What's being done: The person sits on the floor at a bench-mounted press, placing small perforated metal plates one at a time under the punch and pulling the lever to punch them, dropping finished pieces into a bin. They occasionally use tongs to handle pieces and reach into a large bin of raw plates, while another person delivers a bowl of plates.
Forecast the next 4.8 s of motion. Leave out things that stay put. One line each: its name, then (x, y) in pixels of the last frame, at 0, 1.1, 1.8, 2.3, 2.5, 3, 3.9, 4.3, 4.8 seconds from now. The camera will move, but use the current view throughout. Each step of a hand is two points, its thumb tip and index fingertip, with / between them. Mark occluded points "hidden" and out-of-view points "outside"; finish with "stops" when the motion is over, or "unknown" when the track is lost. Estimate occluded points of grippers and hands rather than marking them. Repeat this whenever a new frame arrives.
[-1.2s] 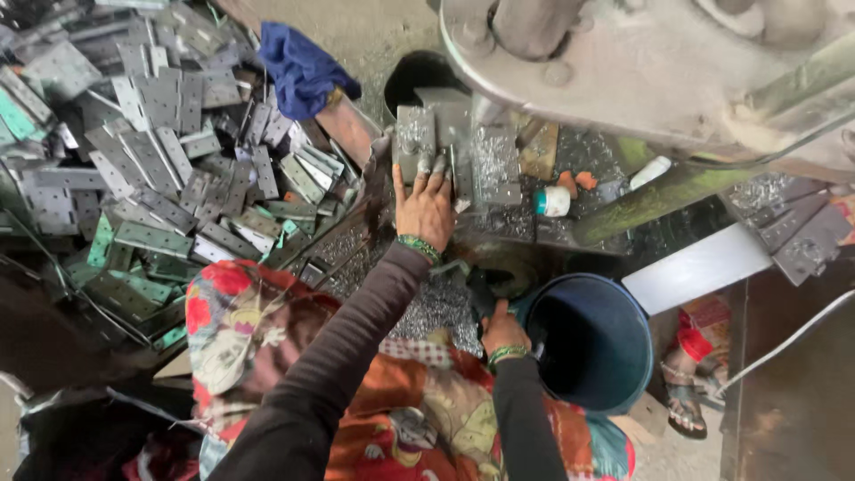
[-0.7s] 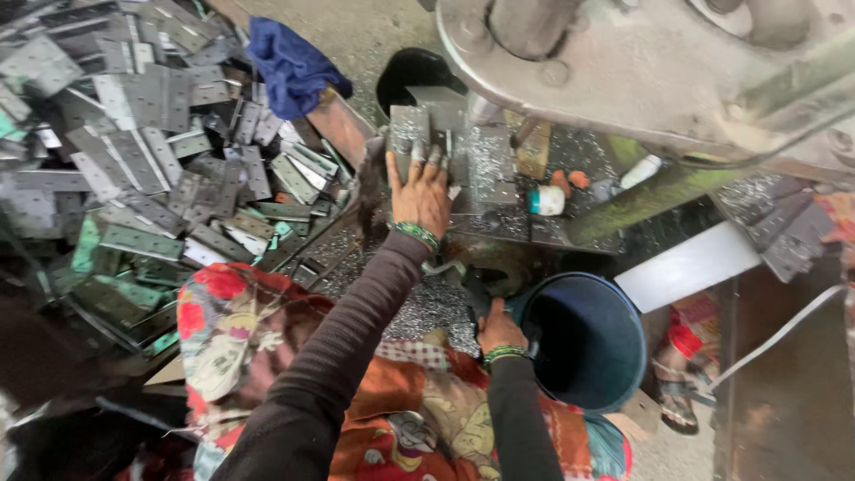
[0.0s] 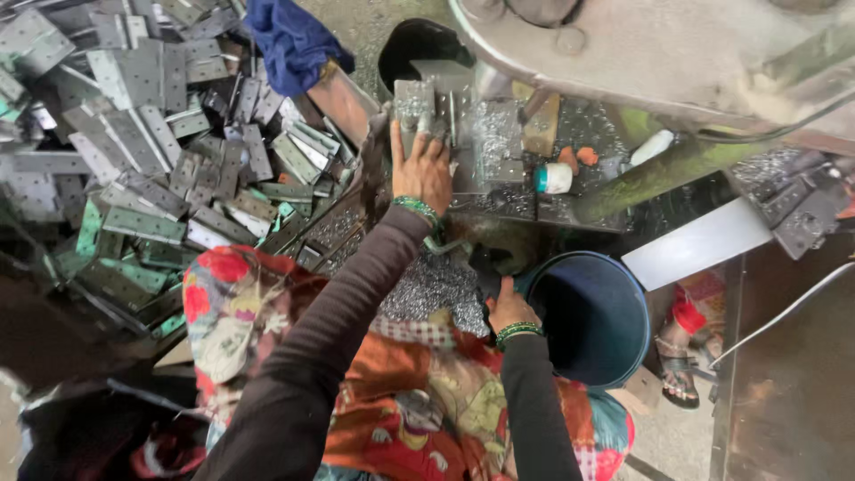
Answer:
perforated metal hinge plate: (449, 120) (443, 141) hidden hidden hidden hidden hidden hidden hidden
perforated metal hinge plate: hidden hidden hidden (210, 156) (300, 145) (448, 160) (453, 142) (454, 131) (452, 120)
left hand: (442, 173)/(441, 157) (433, 177)/(439, 148) (206, 160)/(185, 140) (236, 171)/(227, 155) (290, 157)/(293, 135) (425, 198)/(435, 176) (451, 177)/(448, 153) (447, 166)/(448, 138) (445, 152)/(444, 131)

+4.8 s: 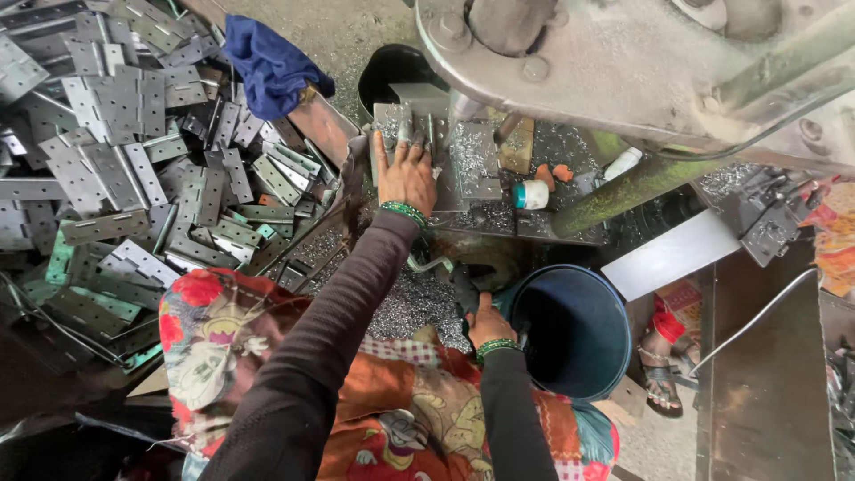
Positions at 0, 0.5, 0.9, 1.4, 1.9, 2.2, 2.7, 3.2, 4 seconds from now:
perforated metal hinge plate: (432, 142) (430, 128) (431, 140) (458, 198) (440, 185) (428, 172) (430, 165) (431, 156) (429, 133)
left hand: (425, 172)/(424, 152) (423, 152)/(424, 139) (433, 182)/(421, 145) (431, 210)/(445, 192) (439, 214)/(436, 181) (435, 200)/(419, 163) (432, 201)/(423, 167) (425, 191)/(426, 164) (423, 172)/(423, 147)
right hand: (470, 317)/(485, 300) (471, 313)/(487, 295) (479, 307)/(495, 290) (460, 304)/(477, 290) (460, 307)/(477, 293) (479, 301)/(496, 287) (479, 305)/(495, 289) (472, 315)/(489, 295) (481, 310)/(499, 296)

